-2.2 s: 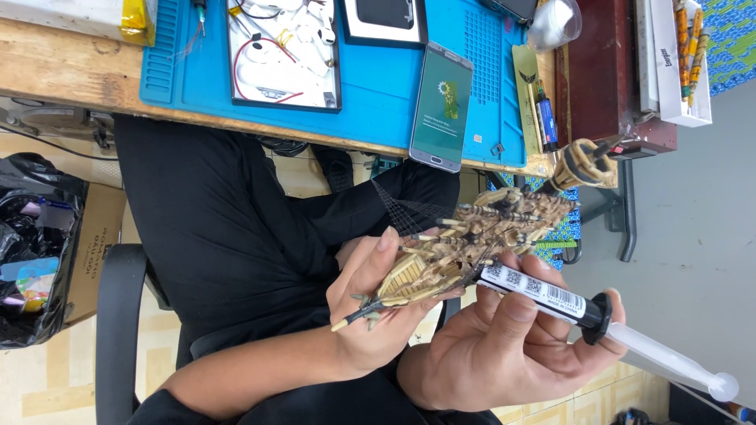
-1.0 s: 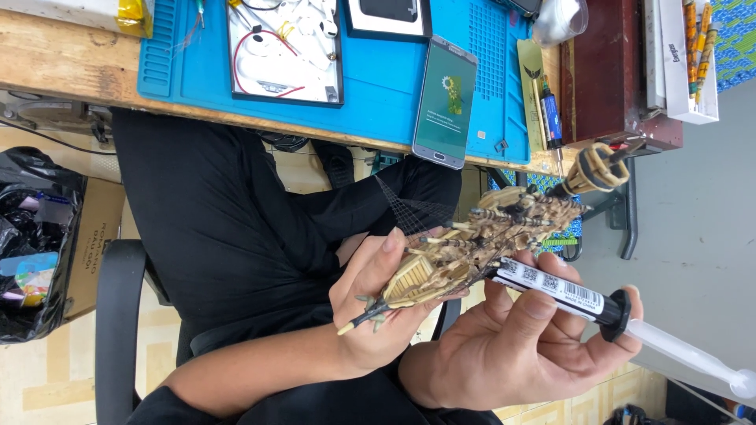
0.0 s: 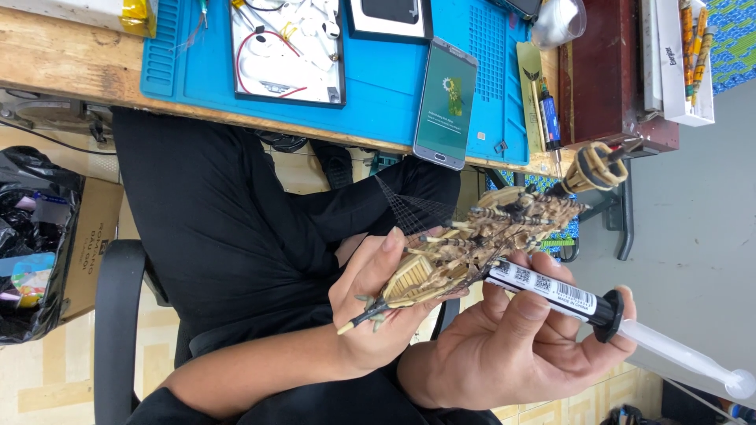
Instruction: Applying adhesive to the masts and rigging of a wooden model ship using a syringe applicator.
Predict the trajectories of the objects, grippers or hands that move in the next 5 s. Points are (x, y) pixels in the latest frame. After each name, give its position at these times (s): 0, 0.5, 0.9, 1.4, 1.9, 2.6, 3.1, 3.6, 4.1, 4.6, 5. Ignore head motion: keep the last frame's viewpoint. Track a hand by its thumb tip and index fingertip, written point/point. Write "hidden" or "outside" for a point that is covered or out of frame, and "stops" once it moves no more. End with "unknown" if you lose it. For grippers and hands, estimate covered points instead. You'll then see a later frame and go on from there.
wooden model ship: (477, 243) (476, 241) (476, 242) (471, 241) (450, 249) (417, 254) stops
adhesive syringe with barcode label and long plunger: (592, 307) (589, 309) (590, 311) (587, 310) (579, 355) (568, 345) stops
left hand: (455, 289)/(390, 235) (455, 284)/(388, 234) (457, 286)/(386, 234) (455, 287)/(383, 234) (447, 298)/(374, 263) (418, 304)/(340, 266) (416, 302)/(322, 260) (419, 302)/(318, 255) (415, 301)/(318, 259) (419, 301)/(320, 257) (421, 299)/(325, 254)
right hand: (553, 287)/(621, 302) (546, 293)/(621, 304) (547, 290)/(619, 306) (545, 291)/(617, 304) (542, 315)/(629, 342) (520, 317)/(564, 316) (520, 316)/(565, 316) (515, 314)/(565, 314) (525, 317)/(568, 318) (527, 320)/(569, 320) (522, 319)/(561, 314)

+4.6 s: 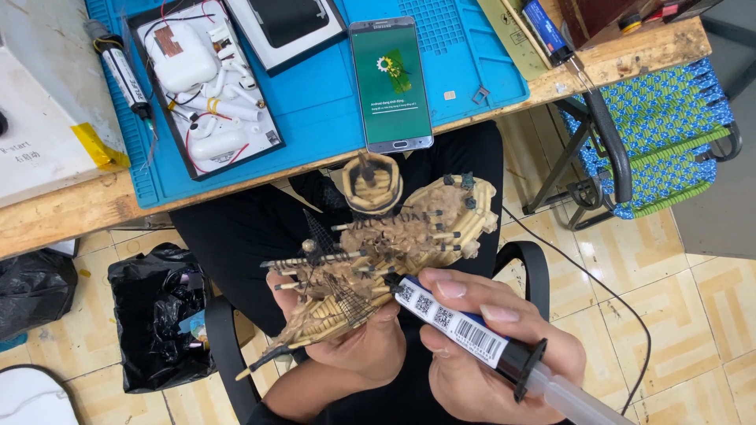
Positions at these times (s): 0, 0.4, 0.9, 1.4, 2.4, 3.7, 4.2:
adhesive syringe with barcode label and long plunger: (500, 353) (493, 350) (494, 356) (509, 353) (502, 357) (517, 360) (515, 357)
right hand: (435, 329)/(498, 315) (425, 330)/(487, 310) (429, 332)/(486, 312) (442, 329)/(504, 313) (436, 334)/(503, 318) (439, 338)/(506, 320) (445, 343)/(505, 318)

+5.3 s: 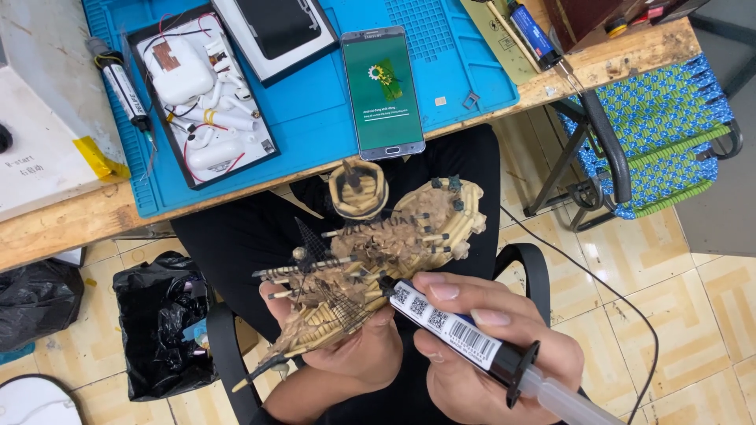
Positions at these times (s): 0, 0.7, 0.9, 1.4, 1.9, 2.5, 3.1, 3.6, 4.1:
wooden model ship: (367, 262) (371, 260) (370, 261) (371, 257) (371, 252) (370, 254) (316, 226) (314, 321) (328, 308)
adhesive syringe with barcode label and long plunger: (494, 355) (487, 356) (491, 354) (488, 350) (490, 339) (489, 336) (749, 342) outside outside
left hand: (380, 312)/(276, 305) (379, 311)/(279, 299) (381, 311)/(278, 299) (387, 304)/(290, 303) (386, 301)/(282, 293) (383, 303)/(279, 296) (318, 272)/(232, 237) (280, 341)/(254, 276) (332, 366)/(261, 333)
right hand: (431, 335)/(491, 317) (423, 337)/(483, 317) (427, 329)/(487, 313) (424, 328)/(489, 312) (425, 315)/(490, 306) (421, 320)/(483, 301) (686, 363)/outside outside outside

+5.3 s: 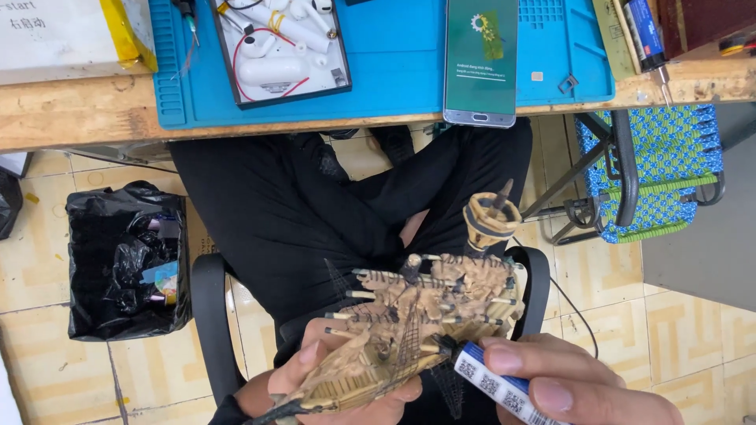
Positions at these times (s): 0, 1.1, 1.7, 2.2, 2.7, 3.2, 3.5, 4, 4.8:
wooden model ship: (411, 327) (400, 316) (400, 314) (400, 315) (399, 315) (401, 313) (405, 310) (407, 310) (420, 309)
adhesive syringe with barcode label and long plunger: (537, 412) (559, 417) (554, 416) (559, 413) (563, 410) (558, 412) (559, 410) (554, 410) (549, 418)
left hand: (320, 340)/(417, 359) (372, 363)/(312, 341) (407, 359)/(319, 329) (371, 369)/(323, 341) (324, 354)/(328, 342) (322, 335)/(322, 363) (328, 326)/(320, 378) (330, 327)/(329, 373) (349, 343)/(375, 344)
right hand: outside/(553, 392) (504, 388)/(532, 372) (497, 392)/(524, 370) (505, 388)/(526, 370) (510, 381)/(531, 362) (505, 382)/(529, 362) (508, 377)/(531, 361) (503, 377)/(528, 363) (501, 406)/(513, 364)

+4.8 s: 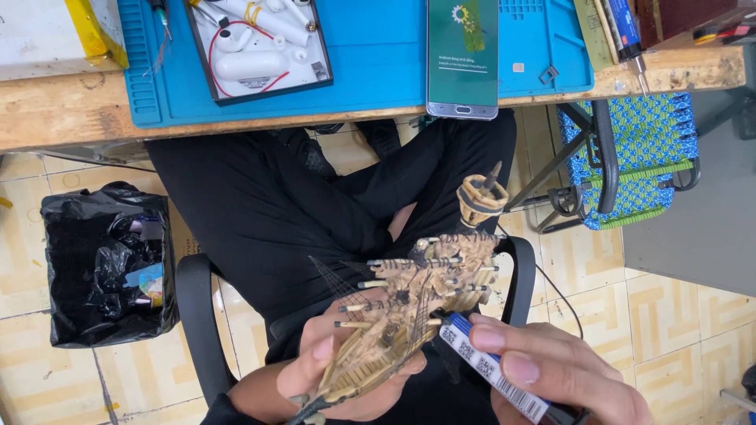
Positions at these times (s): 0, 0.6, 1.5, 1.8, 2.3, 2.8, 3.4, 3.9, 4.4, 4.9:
wooden model ship: (412, 307) (423, 313) (420, 316) (422, 313) (423, 312) (429, 311) (420, 318) (414, 318) (408, 317) (404, 316)
adhesive syringe with barcode label and long plunger: (541, 410) (532, 415) (531, 416) (525, 417) (523, 418) (525, 419) outside stops
left hand: (341, 343)/(368, 344) (405, 357)/(360, 328) (352, 351)/(392, 311) (360, 355)/(368, 318) (440, 356)/(355, 357) (442, 360)/(362, 359) (389, 364)/(359, 330) (388, 383)/(342, 360) (336, 358)/(372, 300) (326, 349)/(372, 326)
right hand: (494, 399)/(505, 359) (501, 417)/(508, 366) (487, 408)/(510, 371) (491, 410)/(501, 365) (483, 409)/(500, 362) (483, 403)/(496, 363) (483, 402)/(506, 377) (483, 401)/(513, 381) stops

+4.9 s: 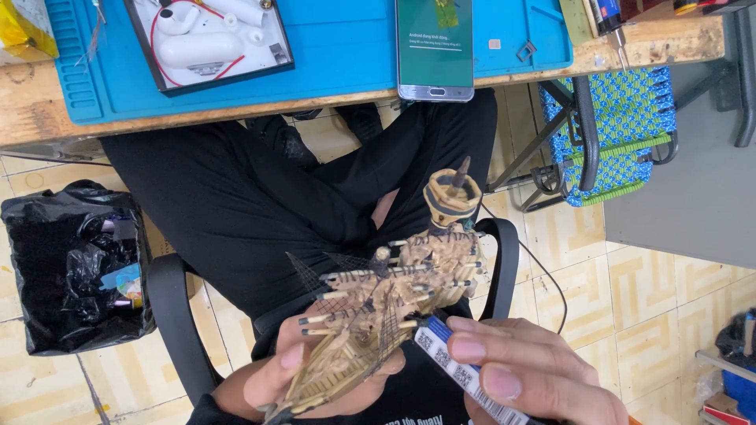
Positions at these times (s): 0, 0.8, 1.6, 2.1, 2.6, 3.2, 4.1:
wooden model ship: (382, 307) (382, 316) (370, 325) (374, 344) (382, 366) (396, 360) (397, 350)
adhesive syringe with barcode label and long plunger: (512, 413) (508, 412) outside outside outside outside outside
left hand: (301, 345)/(348, 319) (297, 354)/(363, 315) (287, 356)/(345, 305) (310, 373)/(349, 338) (296, 405)/(330, 398) outside/(335, 398) (329, 403)/(360, 347)
right hand: (463, 391)/(496, 368) (502, 415)/(504, 386) outside outside outside outside outside

